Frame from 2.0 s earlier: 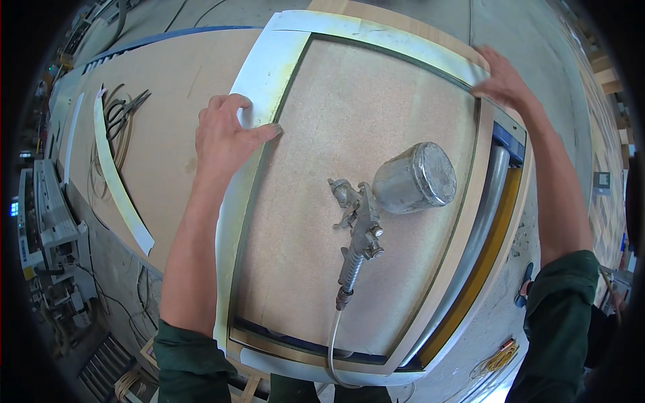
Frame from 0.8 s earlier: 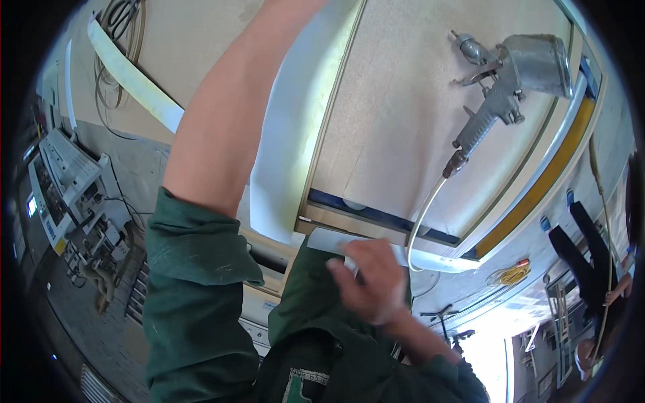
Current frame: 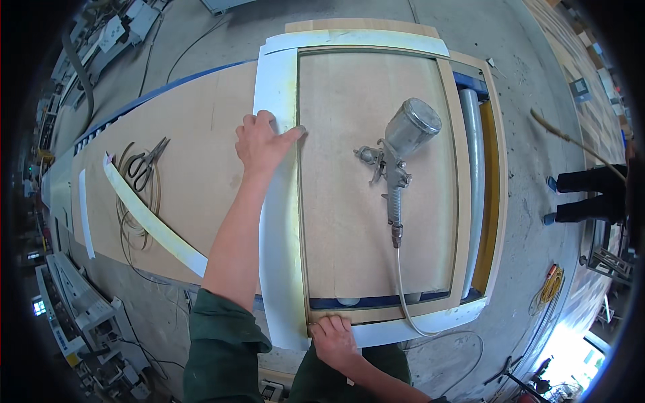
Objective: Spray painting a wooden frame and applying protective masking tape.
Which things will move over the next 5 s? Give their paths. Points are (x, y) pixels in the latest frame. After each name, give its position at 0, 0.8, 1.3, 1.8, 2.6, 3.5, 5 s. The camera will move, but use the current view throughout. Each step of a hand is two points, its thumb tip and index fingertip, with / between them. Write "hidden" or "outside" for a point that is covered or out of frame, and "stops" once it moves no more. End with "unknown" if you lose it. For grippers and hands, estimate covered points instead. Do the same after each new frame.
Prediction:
wide white masking strip: (282, 186) (281, 187) (277, 186) (281, 190) (279, 191) (278, 194) (287, 159)
left hand: (299, 135)/(270, 124) (296, 136)/(269, 125) (295, 136)/(266, 124) (296, 135)/(269, 125) (298, 136)/(271, 129) (292, 140)/(280, 112) (293, 148)/(265, 118)
right hand: (316, 336)/(314, 330) (317, 335)/(315, 331) (317, 335)/(315, 331) (315, 335)/(314, 330) (315, 334)/(316, 331) (317, 336)/(312, 329) (298, 79)/(307, 81)

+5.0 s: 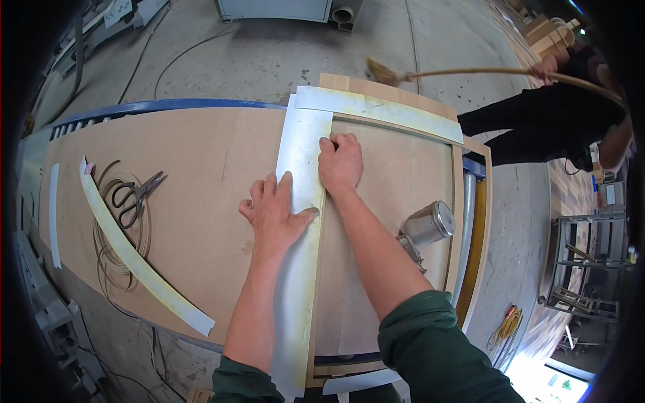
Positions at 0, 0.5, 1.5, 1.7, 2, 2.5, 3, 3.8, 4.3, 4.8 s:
wide white masking strip: (304, 230) (305, 238) (310, 248) (310, 246) (307, 250) (307, 237) (306, 228) stops
left hand: (310, 218)/(283, 179) (308, 217)/(285, 181) (317, 225)/(285, 186) (318, 227)/(285, 187) (314, 219)/(310, 188) (297, 196)/(316, 177) (297, 198)/(310, 178) (301, 198)/(313, 180) (297, 200)/(311, 178) (292, 195)/(308, 180)
right hand: (323, 141)/(329, 144) (322, 140)/(329, 141) (320, 140)/(327, 138) (321, 139)/(327, 138) (318, 141)/(326, 139) (315, 140)/(324, 139) (351, 126)/(352, 114) (375, 126)/(371, 114) (374, 126)/(370, 112) (417, 139)/(424, 122)

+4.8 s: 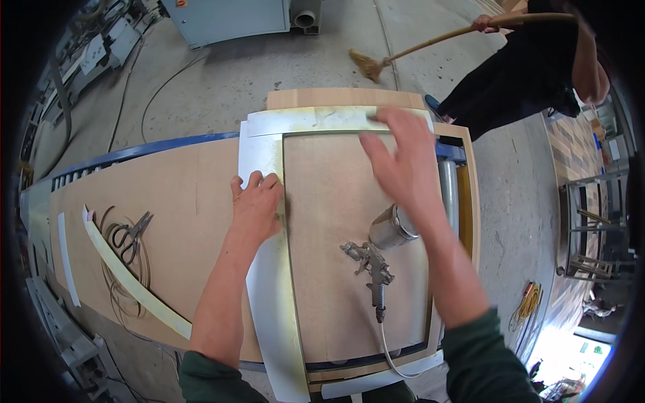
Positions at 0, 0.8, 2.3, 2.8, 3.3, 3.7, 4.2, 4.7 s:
yellow-stained white masking strip: (341, 119) (341, 119) (341, 119) (341, 119) (356, 116) (347, 115) (355, 114) (355, 114)
left hand: (264, 216)/(276, 200) (261, 150)/(278, 132) (260, 157)/(298, 121) (264, 156)/(302, 122) (265, 157)/(304, 122) (254, 160)/(295, 120) (254, 160)/(293, 122) (245, 152)/(275, 113)
right hand: (363, 143)/(368, 122) (284, 296)/(284, 269) (294, 298)/(285, 268) (293, 297)/(288, 268) (435, 134)/(431, 120) (422, 133)/(415, 132) (431, 202)/(432, 194) (349, 277)/(355, 260)

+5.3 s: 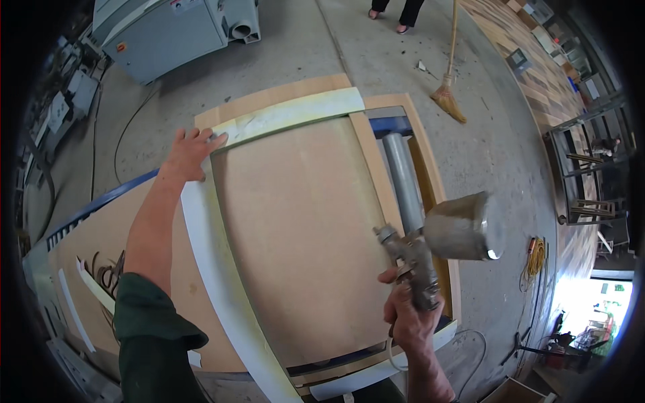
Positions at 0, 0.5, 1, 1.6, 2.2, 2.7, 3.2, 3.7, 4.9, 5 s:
metal spray gun with paint cup: (421, 247) (446, 214) (387, 238) (432, 227) (393, 237) (312, 246) (307, 248) (401, 241) (391, 247) (413, 248)
right hand: (404, 276)/(387, 282) (426, 231)/(409, 246) (369, 270)/(361, 282) (421, 248)/(405, 267) (391, 259)/(378, 276) (315, 281)/(315, 287) (309, 285)/(310, 289) (414, 262)/(393, 272) (397, 275)/(380, 285) (417, 269)/(397, 277)

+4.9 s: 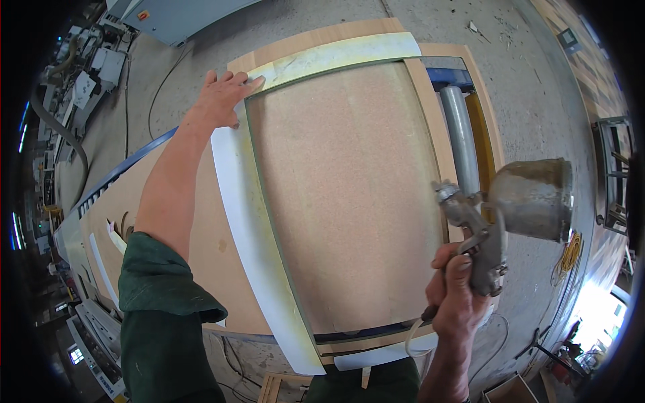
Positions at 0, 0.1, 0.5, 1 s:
metal spray gun with paint cup: (488, 220) (508, 224) (475, 229) (524, 239)
right hand: (467, 253)/(441, 261) (488, 249)/(461, 254) (453, 266)/(431, 270) (499, 266)/(471, 273)

